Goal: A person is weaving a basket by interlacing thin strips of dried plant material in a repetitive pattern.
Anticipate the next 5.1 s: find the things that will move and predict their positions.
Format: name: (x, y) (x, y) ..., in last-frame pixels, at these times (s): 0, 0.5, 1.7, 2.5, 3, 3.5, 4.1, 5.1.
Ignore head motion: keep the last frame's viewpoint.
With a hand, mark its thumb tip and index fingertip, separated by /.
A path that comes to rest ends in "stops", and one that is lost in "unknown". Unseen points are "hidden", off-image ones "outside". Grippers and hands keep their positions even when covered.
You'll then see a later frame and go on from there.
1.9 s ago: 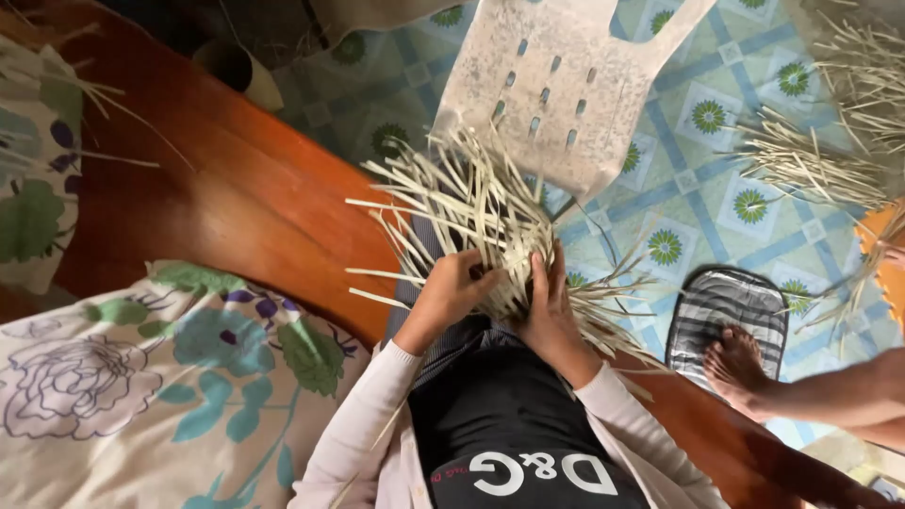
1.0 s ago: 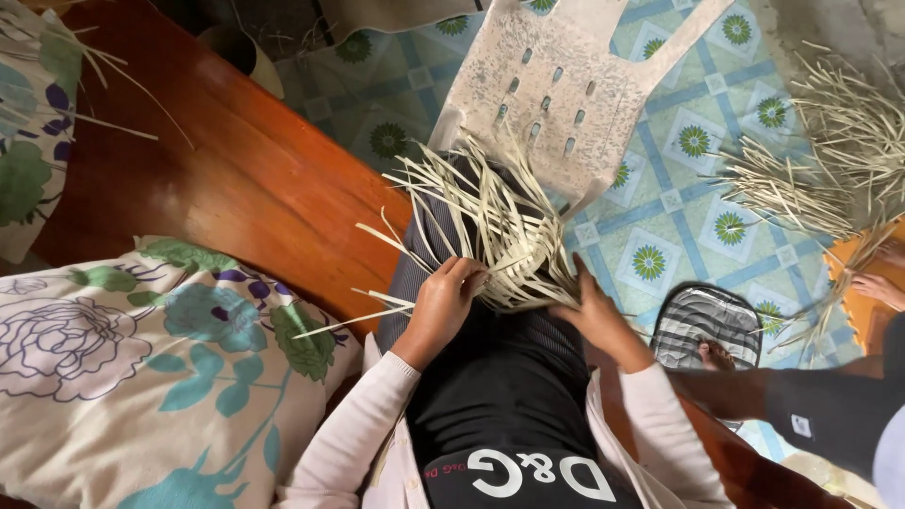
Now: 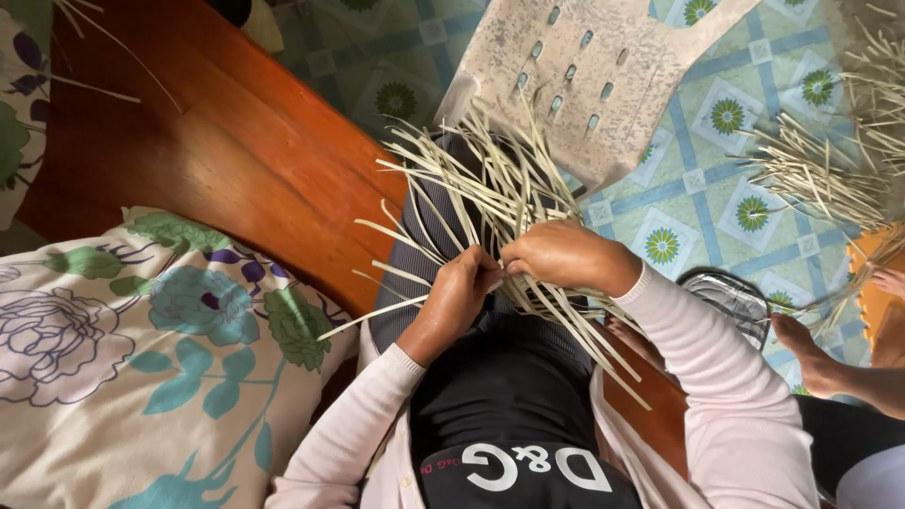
partly woven straw basket: (523, 240) (529, 240) (530, 239) (536, 248) (533, 250) (533, 249) (537, 249) (538, 256)
left hand: (502, 271)/(493, 267) (504, 280)/(497, 273) (505, 259)/(499, 264) (515, 284)/(505, 292) (509, 289)/(498, 295) (513, 275)/(507, 284) (521, 283)/(514, 295) (521, 283)/(513, 290)
right hand: (509, 268)/(505, 267) (517, 264)/(507, 261) (544, 255)/(534, 248) (554, 284)/(562, 253) (545, 285)/(521, 281) (549, 274)/(520, 276) (534, 293)/(530, 268) (524, 283)/(553, 284)

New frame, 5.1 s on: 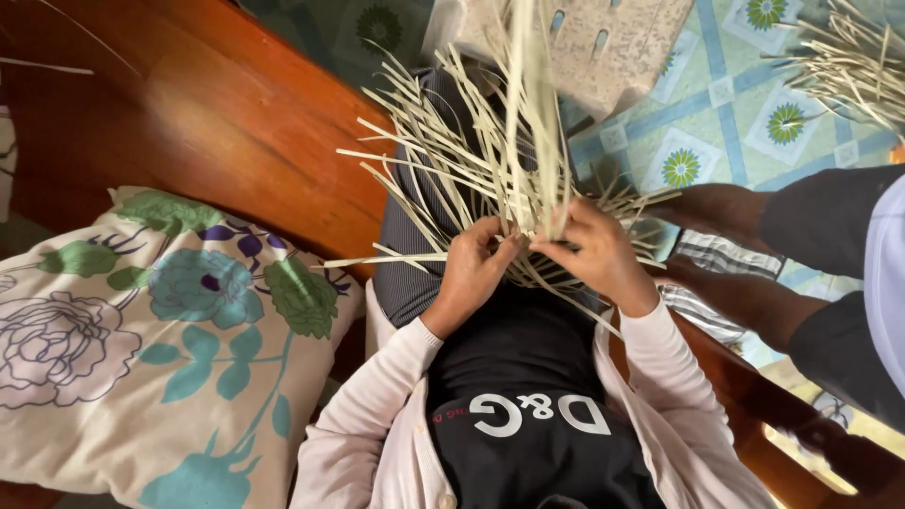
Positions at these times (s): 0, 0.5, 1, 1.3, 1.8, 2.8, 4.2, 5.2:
partly woven straw basket: (537, 205) (539, 200) (539, 193) (541, 198) (538, 197) (533, 201) (539, 191) (519, 182)
left hand: (521, 235)/(513, 241) (537, 230)/(512, 254) (541, 233)/(533, 241) (535, 231)/(527, 250) (537, 232)/(521, 250) (530, 229)/(521, 250) (541, 203)/(530, 209) (435, 89)/(436, 118)
right hand: (523, 237)/(553, 235) (553, 239)/(539, 232) (548, 222)/(538, 216) (550, 252)/(543, 247) (535, 222)/(533, 215) (526, 286)/(527, 234) (578, 269)/(575, 272) (511, 244)/(518, 216)

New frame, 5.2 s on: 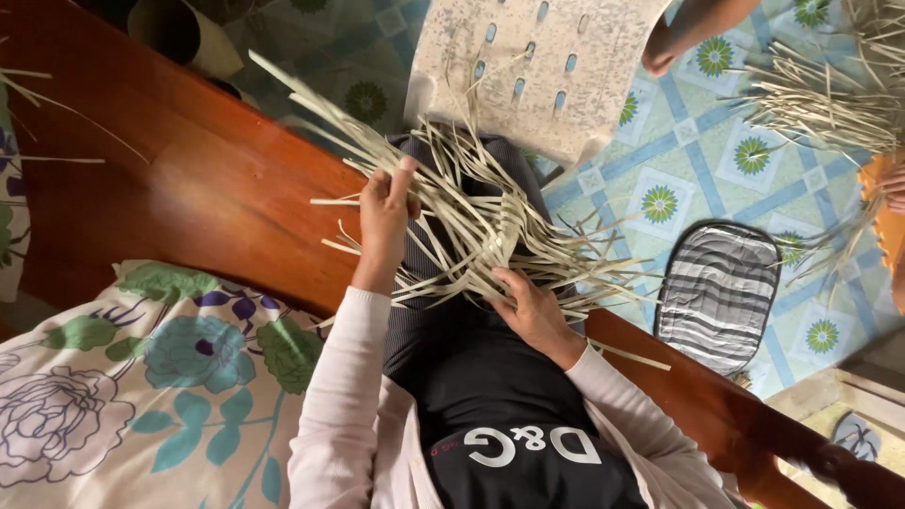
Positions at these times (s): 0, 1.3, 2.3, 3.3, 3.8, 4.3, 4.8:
left hand: (406, 161)/(410, 185) (464, 256)/(463, 263) (475, 257)/(480, 263) (476, 258)/(477, 260) (472, 257)/(473, 263) (484, 273)/(482, 268) (479, 254)/(473, 272)
right hand: (492, 295)/(495, 269) (458, 253)/(469, 246) (492, 265)/(482, 268) (495, 275)/(509, 270) (617, 306)/(591, 298) (457, 301)/(446, 261) (586, 226)/(593, 210)

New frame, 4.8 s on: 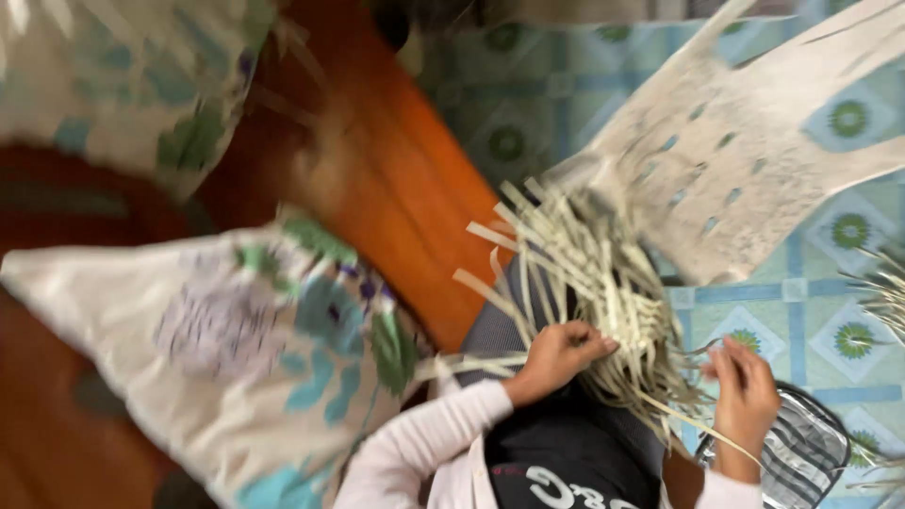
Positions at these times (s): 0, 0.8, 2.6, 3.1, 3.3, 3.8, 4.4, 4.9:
partly woven straw basket: (622, 318) (640, 310) (643, 313) (617, 295) (621, 300) (654, 309) (669, 375) (649, 372)
left hand: (613, 341)/(596, 353) (620, 306)/(611, 312) (629, 313)/(609, 320) (599, 293)/(583, 297) (615, 307)/(594, 309) (653, 315)/(626, 325) (679, 387)/(646, 396) (639, 385)/(612, 395)
right hand: (716, 357)/(726, 345) (533, 465)/(533, 459) unknown

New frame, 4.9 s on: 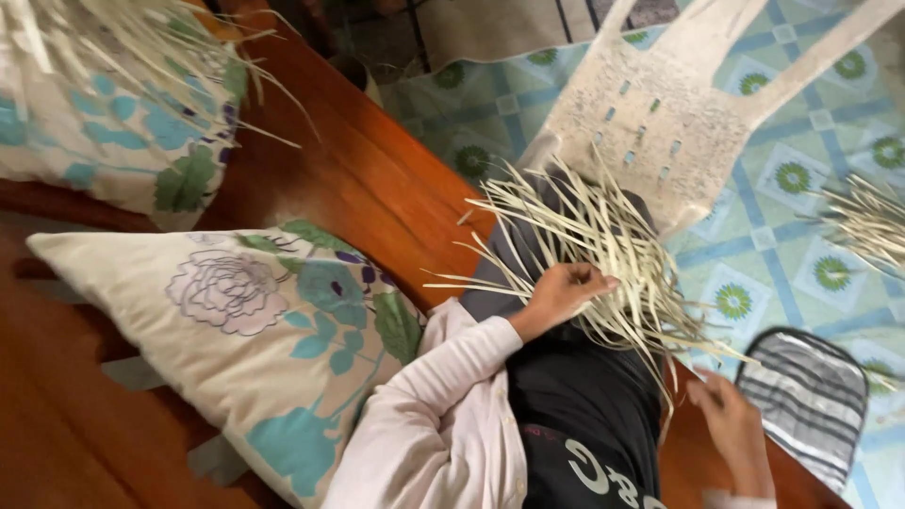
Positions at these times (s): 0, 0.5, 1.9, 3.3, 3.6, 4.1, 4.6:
partly woven straw basket: (622, 269) (639, 291) (655, 294) (653, 294) (649, 287) (646, 298) (652, 297)
left hand: (617, 284)/(596, 301) (626, 298)/(601, 311) (633, 320)/(599, 329) (645, 309)/(627, 322) (651, 311)/(637, 317) (611, 289)/(589, 298) (615, 312)/(607, 316)
right hand: (694, 390)/(696, 371) (652, 321)/(668, 305) (655, 334)/(661, 317) (595, 345)/(642, 311) (610, 341)/(669, 294) (609, 334)/(640, 299) (623, 337)/(632, 305)

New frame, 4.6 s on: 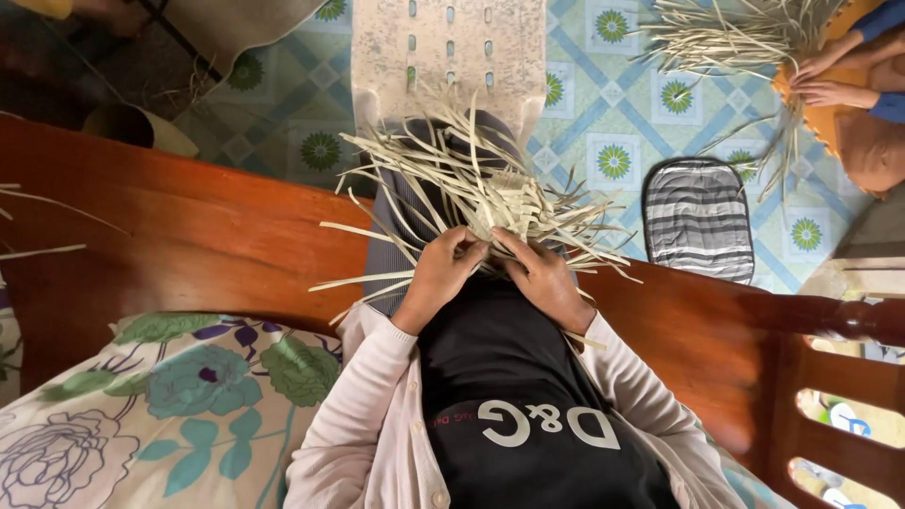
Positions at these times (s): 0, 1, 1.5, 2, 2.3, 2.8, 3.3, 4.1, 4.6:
left hand: (485, 242)/(482, 247) (491, 243)/(492, 248) (490, 244)/(492, 246) (494, 248)/(498, 249) (487, 243)/(495, 243) (496, 243)/(502, 235) (499, 243)/(504, 234) (494, 249)/(496, 250) (497, 242)/(503, 245)
right hand: (506, 258)/(495, 228) (510, 248)/(498, 246) (592, 247)/(593, 204) (500, 240)/(507, 233) (502, 249)/(508, 248) (506, 235)/(503, 231) (506, 235)/(517, 231) (519, 241)/(512, 236) (512, 241)/(520, 242)

